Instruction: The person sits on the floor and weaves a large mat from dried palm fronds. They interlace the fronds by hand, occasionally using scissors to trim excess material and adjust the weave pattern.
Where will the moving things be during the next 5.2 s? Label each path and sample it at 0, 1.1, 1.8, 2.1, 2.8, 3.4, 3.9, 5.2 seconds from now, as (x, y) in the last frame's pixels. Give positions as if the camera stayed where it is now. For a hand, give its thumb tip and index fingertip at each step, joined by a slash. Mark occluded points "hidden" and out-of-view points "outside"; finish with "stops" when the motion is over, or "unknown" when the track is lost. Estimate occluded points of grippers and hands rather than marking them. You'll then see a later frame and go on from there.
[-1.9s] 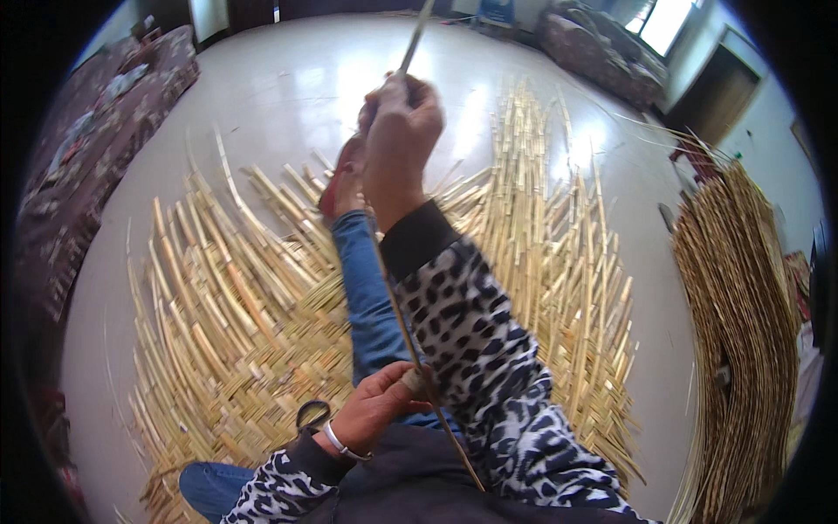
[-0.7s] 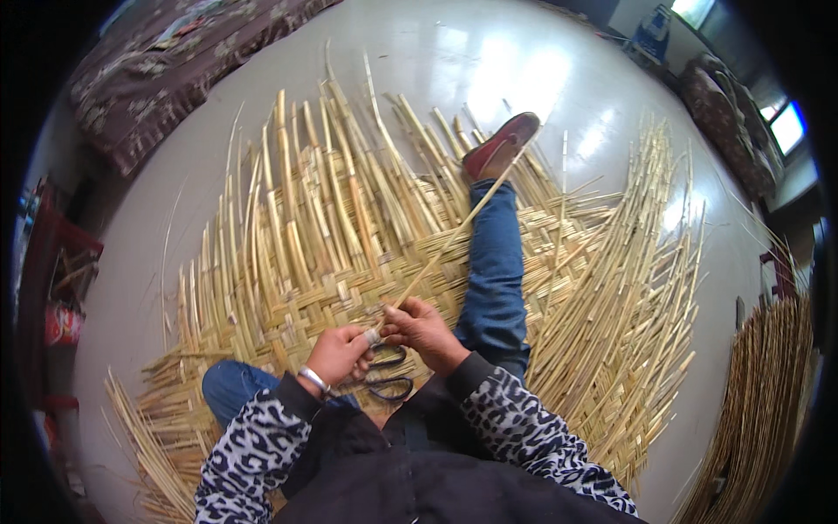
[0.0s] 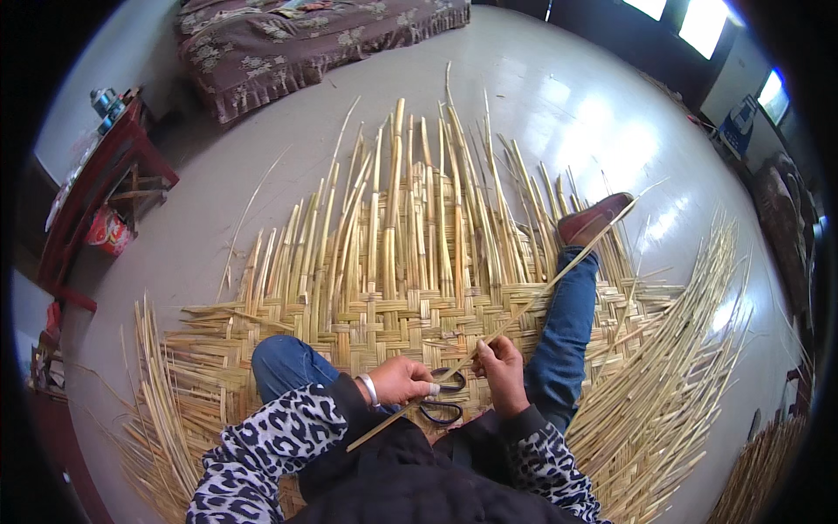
thin dried frond strip: (524, 310) (575, 330) (625, 317) stops
long tapered frond strip: (466, 173) (466, 173) (466, 173) (476, 165) (466, 73) (233, 115) (216, 277) (292, 308)
black-handled scissors: (427, 400) (427, 400) (427, 400) (427, 400) (427, 400) (427, 400) (427, 400) (432, 377)
left hand: (437, 389)/(432, 390) (440, 352)/(444, 364) (492, 244)/(480, 246) (496, 207)/(490, 214) (507, 190)/(499, 197) (460, 252)/(455, 245) (225, 265)/(234, 263) (281, 309)/(288, 302)
right hand: (480, 342)/(478, 347) (573, 335)/(570, 334) (559, 370)/(564, 359) (558, 362)/(562, 354) (552, 307)/(555, 300) (338, 139)/(344, 155) (331, 261)/(332, 248) (435, 393)/(446, 380)

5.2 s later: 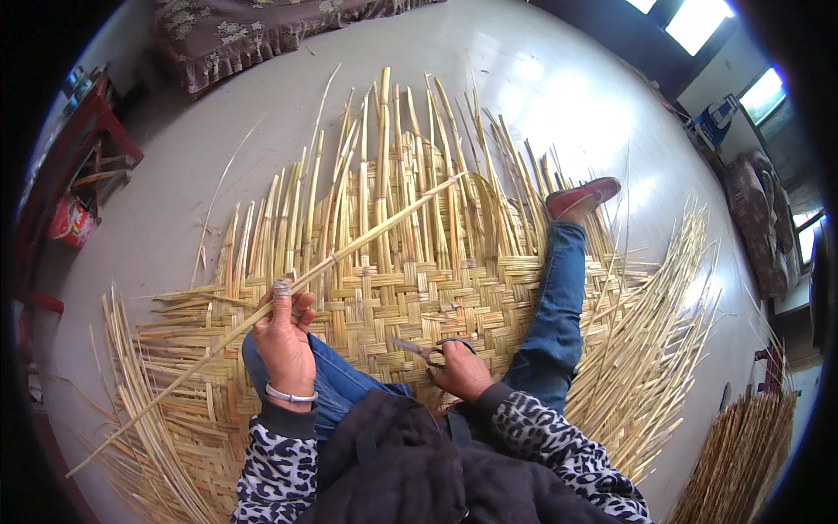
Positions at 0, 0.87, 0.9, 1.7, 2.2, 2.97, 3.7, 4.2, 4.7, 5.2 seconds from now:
long tapered frond strip: (291, 288) (231, 356) (227, 358) (424, 327) (497, 261) (530, 271) (510, 278) (498, 276) (494, 286) (520, 253)
black-handled scissors: (432, 352) (382, 327) (383, 326) (434, 360) stops
left hand: (281, 291)/(286, 281) (315, 300)/(320, 293) (317, 300)/(322, 293) (430, 378)/(427, 372) (422, 368)/(426, 380) (414, 370)/(425, 382) (436, 364)/(439, 367) (439, 357)/(442, 359) (434, 359)/(439, 366) (435, 362)/(431, 370)
right hand: (436, 369)/(445, 355) (362, 332)/(389, 338) (364, 333)/(390, 337) (435, 330)/(418, 328) (442, 340)/(436, 345) (474, 322)/(471, 324) (467, 325)/(465, 326) (459, 331)/(457, 332) (461, 337)/(460, 340) (439, 351)/(440, 347)

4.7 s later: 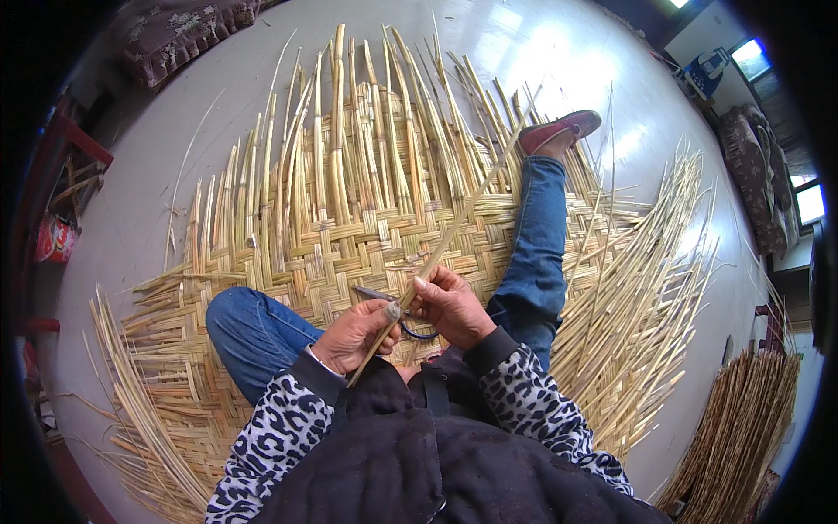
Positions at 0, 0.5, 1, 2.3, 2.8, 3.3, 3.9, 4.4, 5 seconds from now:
long tapered frond strip: (456, 223) (483, 186) (501, 204) (493, 206) (498, 207) (496, 197) (418, 179) (412, 141) (387, 134)
left hand: (391, 307)/(399, 315) (398, 311)/(396, 321) (391, 315)/(389, 327) (376, 357)/(375, 355) (351, 358)/(350, 354) (335, 339)/(334, 337) (357, 289)/(364, 289) (347, 262)/(353, 269) (364, 280)/(348, 259)
right hand: (418, 280)/(419, 284) (400, 299)/(401, 294) (410, 279)/(411, 273) (484, 206)/(485, 203) (522, 179)/(519, 181) (553, 152)/(548, 152) (360, 265)/(358, 269) (348, 236)/(347, 237) (345, 234)/(345, 236)

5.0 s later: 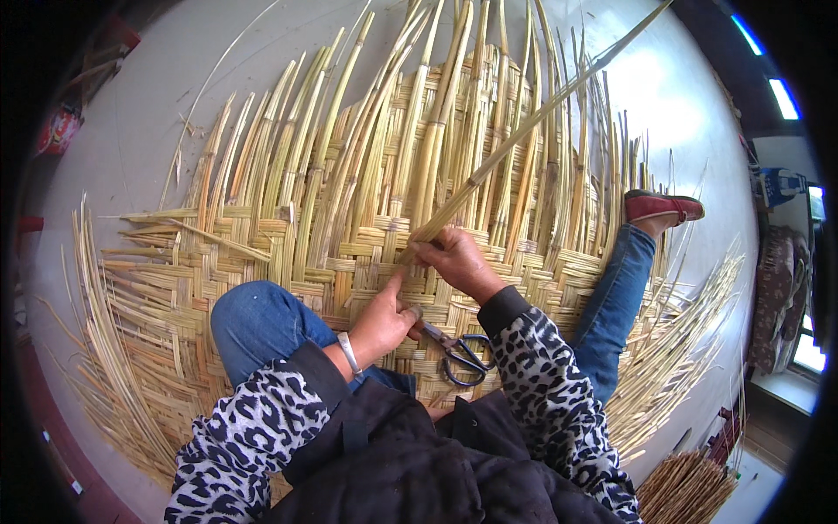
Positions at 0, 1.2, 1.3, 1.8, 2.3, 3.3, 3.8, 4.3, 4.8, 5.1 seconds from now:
long tapered frond strip: (511, 141) (278, 168) (285, 161) (436, 124) (440, 121) (428, 129) (415, 127) (426, 136) (416, 123) (416, 123)
left hand: (419, 311)/(401, 270) (397, 296)/(393, 265) (395, 291)/(392, 265) (392, 273)/(384, 253) (392, 274)/(386, 251) (399, 250)/(388, 244) (395, 248)/(392, 235) (394, 246)/(388, 243) (385, 244)/(375, 243) (246, 234)/(252, 210)
right hand: (413, 248)/(410, 245) (397, 251)/(398, 244) (398, 251)/(398, 244) (396, 249)/(406, 244) (403, 213)/(411, 211) (398, 226)/(414, 218) (391, 232)/(411, 227) (419, 260)/(413, 235) (420, 303)/(417, 271) (440, 354)/(439, 332)

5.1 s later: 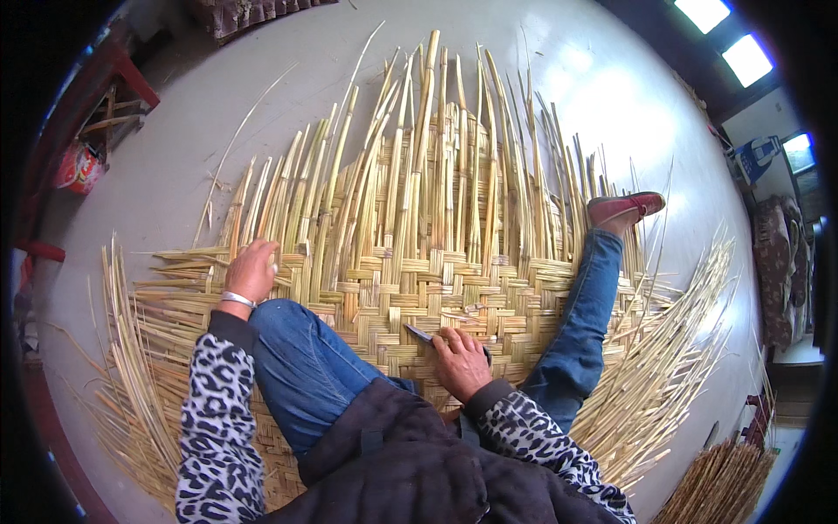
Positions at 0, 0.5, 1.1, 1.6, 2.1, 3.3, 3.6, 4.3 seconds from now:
thin dried frond strip: hidden hidden hidden hidden hidden (630, 300) (650, 306) (653, 416)
short frond offcut: (242, 269) (234, 284) (245, 370) (240, 381) hidden hidden hidden hidden
left hand: (272, 264)/(276, 245) (258, 289)/(259, 283) (245, 386)/(239, 381) (248, 393)/(241, 388) (288, 306)/(285, 293) (326, 297)/(319, 293) (326, 295)/(319, 290) (320, 292)/(313, 288)
right hand: (440, 359)/(437, 339) (443, 365)/(442, 357) (435, 376)/(435, 365) (432, 377)/(435, 366) (522, 341)/(525, 333) (592, 350)/(596, 355) (615, 358)/(612, 361) (602, 452)/(603, 457)

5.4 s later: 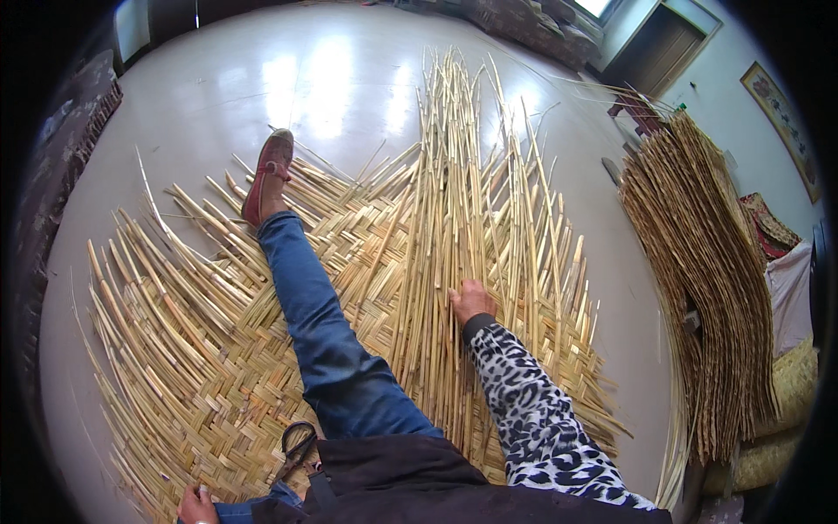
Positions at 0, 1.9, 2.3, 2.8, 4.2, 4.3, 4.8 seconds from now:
long wide frond strip: hidden (436, 227) (240, 238) (242, 310) (232, 457) (226, 462) (210, 487)
left hand: (201, 490)/(197, 492) (204, 489)/(199, 490) (224, 455)/(212, 443) (193, 483)/(195, 470) (196, 505)/(206, 505) (195, 503)/(205, 504) (183, 521)/(187, 516)
right hand: (455, 291)/(465, 287) (435, 208)/(430, 213) (257, 230)/(254, 228) (218, 350)/(215, 355) (243, 449)/(239, 445) (239, 450)/(236, 446) (238, 465)/(236, 455)

